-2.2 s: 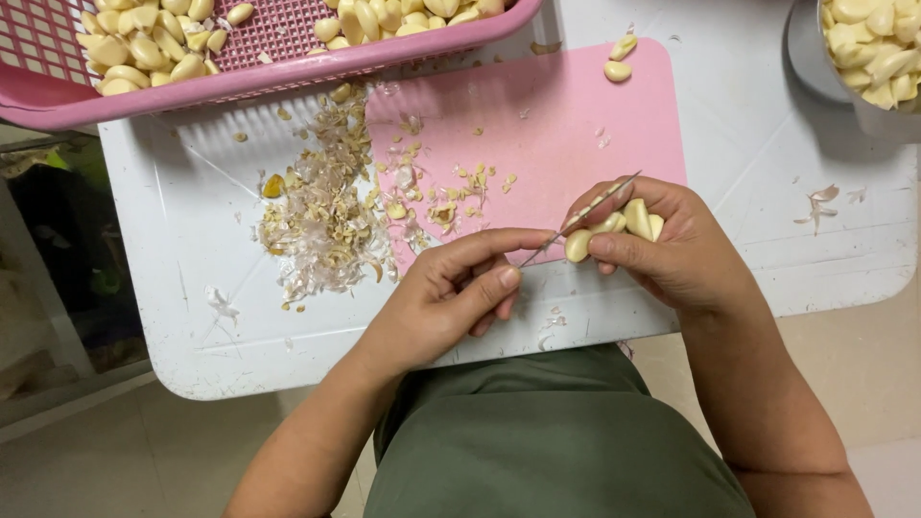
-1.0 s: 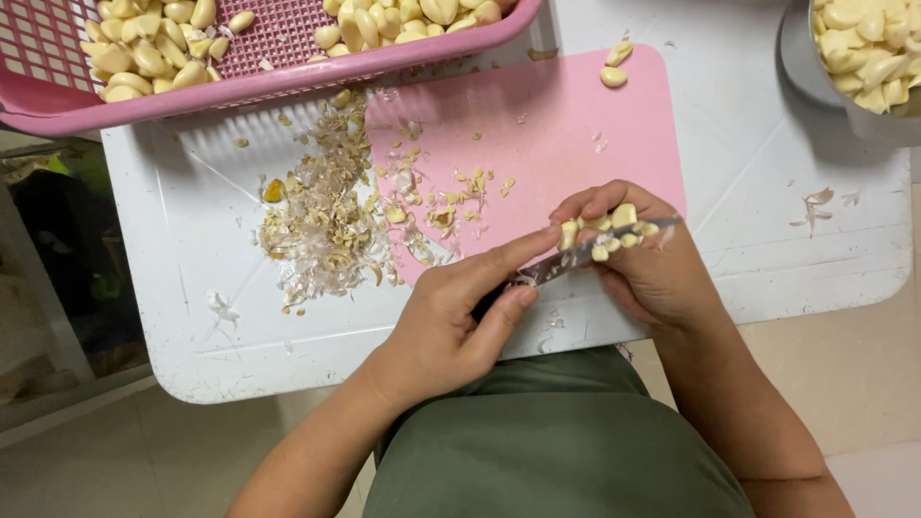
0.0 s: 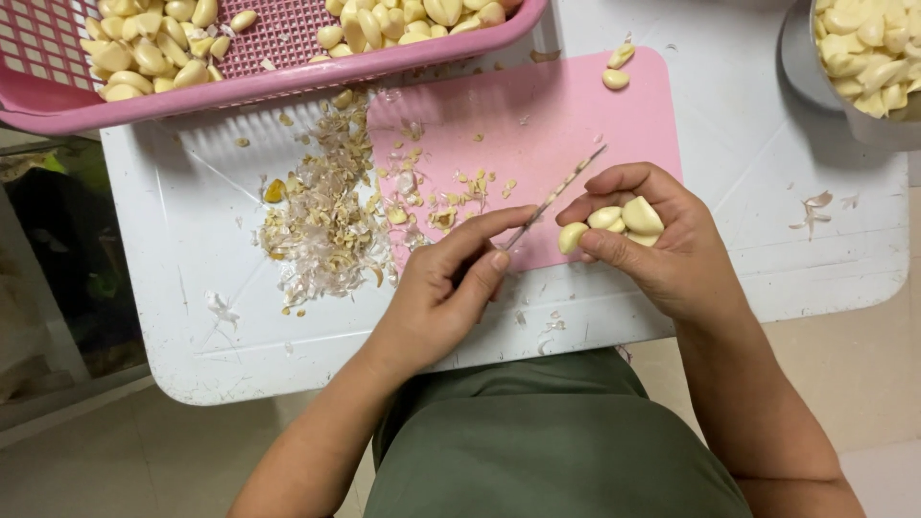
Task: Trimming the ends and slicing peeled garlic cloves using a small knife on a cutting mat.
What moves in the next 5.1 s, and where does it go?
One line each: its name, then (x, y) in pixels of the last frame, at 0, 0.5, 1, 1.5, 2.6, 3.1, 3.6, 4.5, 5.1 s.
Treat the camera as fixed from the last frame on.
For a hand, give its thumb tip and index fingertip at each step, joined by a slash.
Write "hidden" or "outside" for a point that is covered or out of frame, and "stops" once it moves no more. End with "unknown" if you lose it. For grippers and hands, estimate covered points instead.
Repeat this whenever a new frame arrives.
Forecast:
small knife with green handle: (512, 240) (479, 214) (435, 198) (442, 206) (484, 226) (524, 228) (536, 209) (503, 212) (535, 230)
small handful of peeled garlic cloves: (616, 223) (567, 199) outside outside hidden hidden hidden hidden hidden
peeled garlic clove: (616, 79) (616, 79) hidden hidden (612, 121) (571, 161) (577, 161) hidden hidden
peeled garlic clove: (622, 56) (622, 56) (622, 56) (622, 56) (622, 56) (622, 56) (622, 56) (605, 113) (555, 184)
left hand: (505, 257)/(529, 214) (459, 237)/(486, 190) (427, 226)/(441, 178) (434, 230)/(449, 182) (481, 243)/(486, 196) (509, 256)/(533, 205) (515, 246)/(544, 193) (489, 228)/(513, 180) (523, 249)/(530, 178)
right hand: (580, 234)/(592, 195) (544, 210)/(539, 175) outside outside (609, 137)/(616, 110) (581, 164)/(579, 156) (584, 167)/(581, 153) (614, 121)/(589, 96) (564, 200)/(566, 167)

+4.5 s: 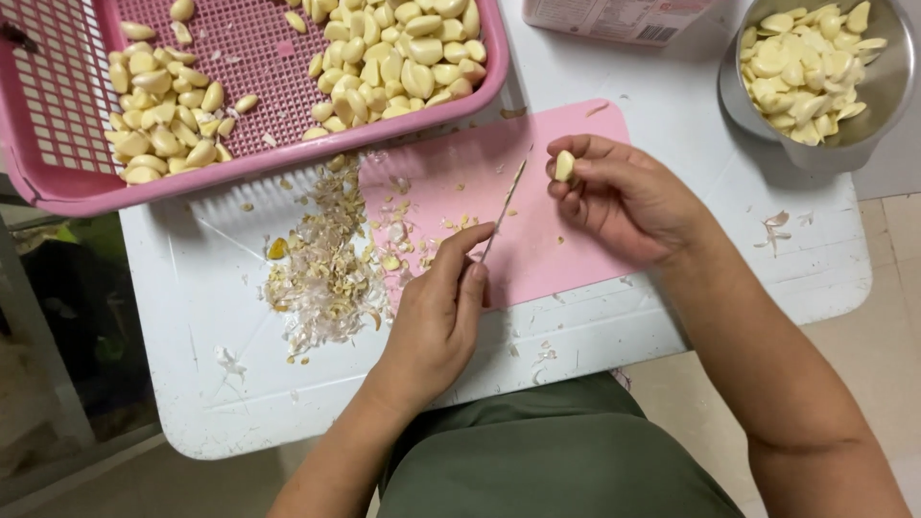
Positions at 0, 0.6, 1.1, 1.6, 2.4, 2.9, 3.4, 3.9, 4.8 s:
small knife with green handle: (484, 256) (520, 267) (524, 263) (494, 246) (518, 273) (476, 249) (405, 293) (393, 318) (384, 315)
pink plastic basket: (252, 60) (252, 60) (252, 60) (252, 60) (252, 60) (252, 60) (252, 60) (194, 2) (174, 3)
peeled garlic clove: hidden hidden (571, 234) (560, 235) (537, 245) (522, 251) hidden hidden hidden
peeled garlic clove: (564, 165) (524, 229) (524, 232) (529, 234) (522, 243) (470, 253) hidden hidden hidden
left hand: (472, 271)/(490, 227) (503, 287)/(503, 226) (508, 285)/(513, 227) (479, 266)/(486, 217) (501, 295)/(510, 244) (460, 270)/(464, 235) (376, 310)/(384, 285) (362, 330)/(361, 295) (334, 328)/(336, 343)
right hand: (577, 168)/(553, 148) (540, 240)/(539, 210) (533, 245)/(553, 221) (543, 244)/(550, 222) (543, 247)/(538, 219) (491, 256)/(488, 234) (437, 20)/(421, 16) (475, 17)/outside (316, 46)/(310, 46)

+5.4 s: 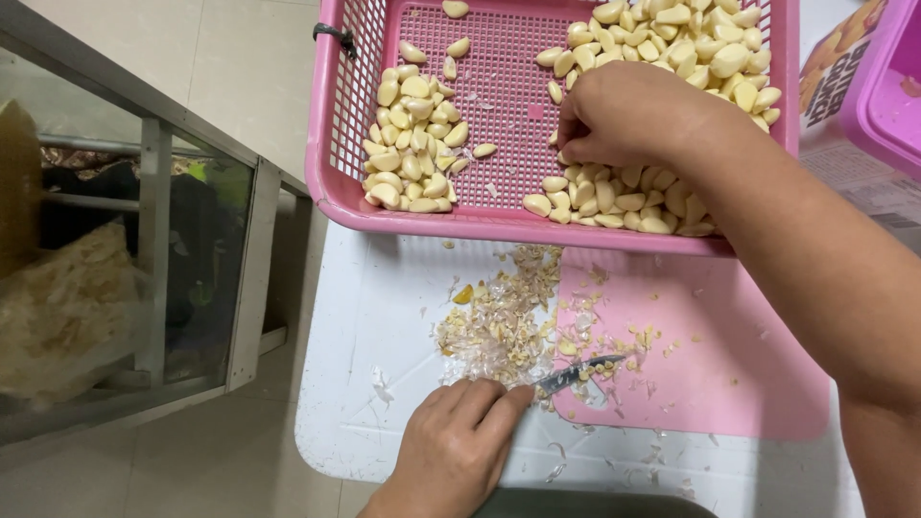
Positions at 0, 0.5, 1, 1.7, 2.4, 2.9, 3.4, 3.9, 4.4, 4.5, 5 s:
small knife with green handle: (538, 388) (529, 394) (531, 397) (517, 400) stops
large bunch of peeled garlic cloves: (412, 141) (412, 141) (412, 141) (430, 131) (444, 134) (445, 137) (435, 126) (423, 62) (693, 173) (813, 244) (796, 326)
left hand: (513, 404)/(526, 388) (512, 412)/(511, 407) (498, 399)/(515, 388) (397, 86)/(414, 36) (427, 210)/(423, 73) (438, 176)/(429, 66) (428, 151)/(420, 84) (426, 116)/(405, 23) (649, 206)/(673, 148) (746, 246)/(775, 232) (771, 319)/(794, 281)
right hand: (572, 155)/(574, 152) (566, 155)/(575, 156) (484, 69)/(444, 11) (457, 58)/(410, 54) (493, 171)/(427, 68) (464, 208)/(430, 80) (443, 166)/(418, 87) (418, 136)/(375, 48) (641, 248)/(646, 218) (799, 311)/(813, 236) (823, 365)/(803, 302)

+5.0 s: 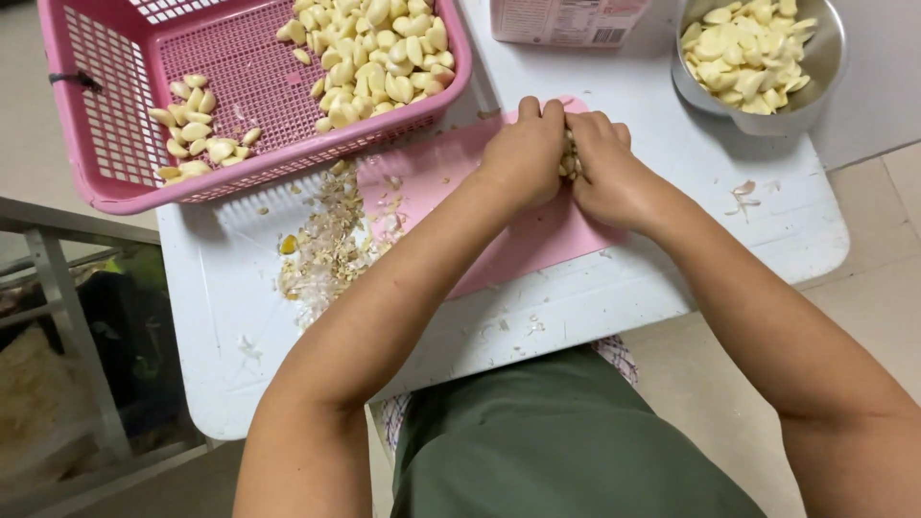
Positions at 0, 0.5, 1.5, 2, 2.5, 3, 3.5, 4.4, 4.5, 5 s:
pink plastic basket: (259, 75) (259, 75) (228, 51) (207, 42) (215, 39) (218, 40) (219, 38) (220, 37) (218, 36) (236, 43)
large bunch of peeled garlic cloves: (570, 155) (542, 165) (525, 173) stops
handful of peeled garlic cloves: (197, 132) (197, 132) (187, 159) (182, 175) (191, 172) (176, 166) (179, 162) (200, 150) (200, 149) (148, 58)
left hand: (551, 160)/(555, 121) (518, 189)/(533, 146) (85, 161)/(28, 100) (73, 151)/(3, 93) (72, 150)/(4, 94) (74, 147)/(6, 93) (72, 144)/(8, 92) (77, 145)/(11, 95) stops
right hand: (588, 173)/(553, 131) (560, 156)/(553, 117) (120, 123)/(133, 117) (168, 194)/(138, 179) (179, 179)/(172, 171) (154, 190)/(127, 169) (156, 174)/(153, 164) (176, 160)/(154, 154) (179, 160)/(155, 156) (125, 88)/(117, 76)

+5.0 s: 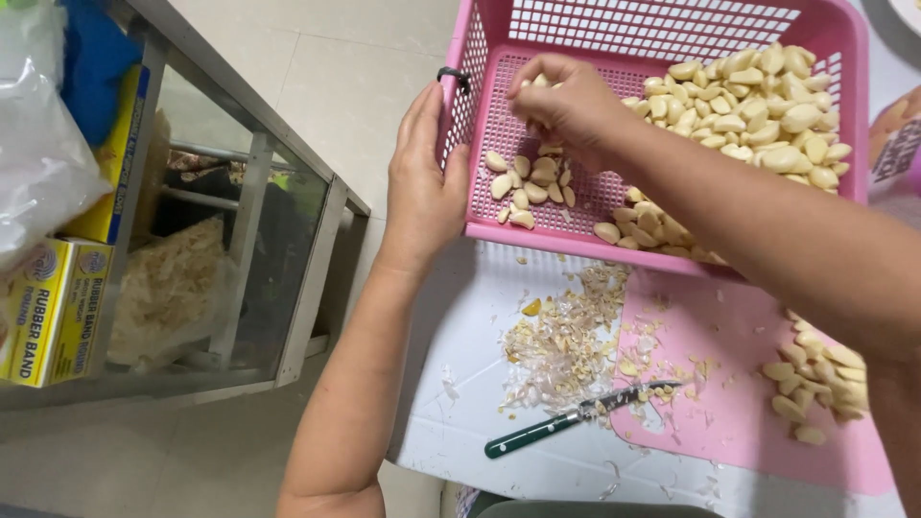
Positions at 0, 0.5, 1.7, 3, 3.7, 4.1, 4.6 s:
pink plastic basket: (651, 132) (642, 150) (643, 128) (644, 125) (651, 130) (652, 155) (658, 145)
handful of peeled garlic cloves: (544, 95) outside hidden hidden hidden hidden hidden
handful of peeled garlic cloves: (528, 184) (528, 184) (528, 184) (499, 128) (645, 165) (869, 388) hidden
left hand: (457, 145)/(434, 84) (471, 144)/(472, 85) (466, 145)/(432, 90) (466, 145)/(434, 86) (472, 151)/(442, 89) (490, 151)/(467, 97) (474, 159)/(456, 102)
right hand: (508, 111)/(518, 102) (882, 379)/(902, 370) (560, 238)/(527, 139) (486, 136)/(480, 122) (611, 189)/(617, 168) (833, 385)/(859, 370) (828, 389)/(822, 371)

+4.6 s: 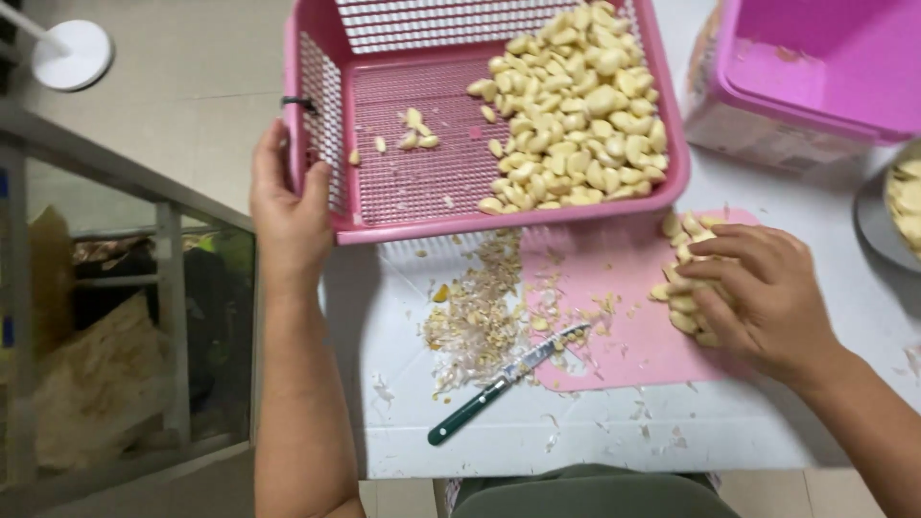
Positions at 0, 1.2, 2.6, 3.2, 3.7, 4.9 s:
pink plastic basket: (486, 112) (459, 98) (463, 100) (490, 101) stops
few small peeled garlic cloves: (414, 131) (393, 153) (406, 135) (617, 174) hidden hidden
left hand: (321, 167)/(288, 121) (312, 164)/(266, 116) (312, 159)/(272, 114) (329, 140)/(334, 85) (439, 143)/(413, 124) (419, 147)/(428, 141)
right hand: (694, 288)/(687, 274) (363, 164)/(378, 151) (393, 134)/(390, 134) (589, 200)/(579, 206) (712, 290)/(701, 269) (739, 284)/(722, 272)

